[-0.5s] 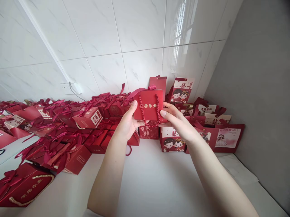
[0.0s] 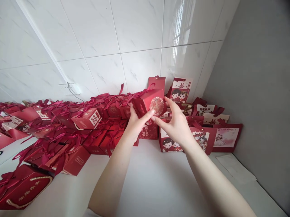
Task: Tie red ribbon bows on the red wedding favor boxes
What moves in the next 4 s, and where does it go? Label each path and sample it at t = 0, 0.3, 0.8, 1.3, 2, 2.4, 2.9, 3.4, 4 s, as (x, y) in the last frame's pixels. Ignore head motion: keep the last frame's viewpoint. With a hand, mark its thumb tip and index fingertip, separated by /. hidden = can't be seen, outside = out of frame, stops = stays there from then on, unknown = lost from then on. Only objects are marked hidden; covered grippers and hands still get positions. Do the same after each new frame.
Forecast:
left hand: (152, 107)/(143, 99) (136, 102)/(143, 102) (137, 103)/(152, 112) (131, 103)/(148, 112) (135, 102)/(142, 120) (137, 103)/(151, 115) (136, 102)/(145, 118) (136, 103)/(142, 121) (137, 102)/(141, 121)
right hand: (154, 117)/(163, 98) (162, 109)/(170, 95) (162, 107)/(153, 106) (152, 118)/(148, 116) (153, 114)/(150, 120) (154, 113)/(150, 118) (155, 112)/(151, 122) (154, 112)/(152, 125) (154, 112)/(151, 125)

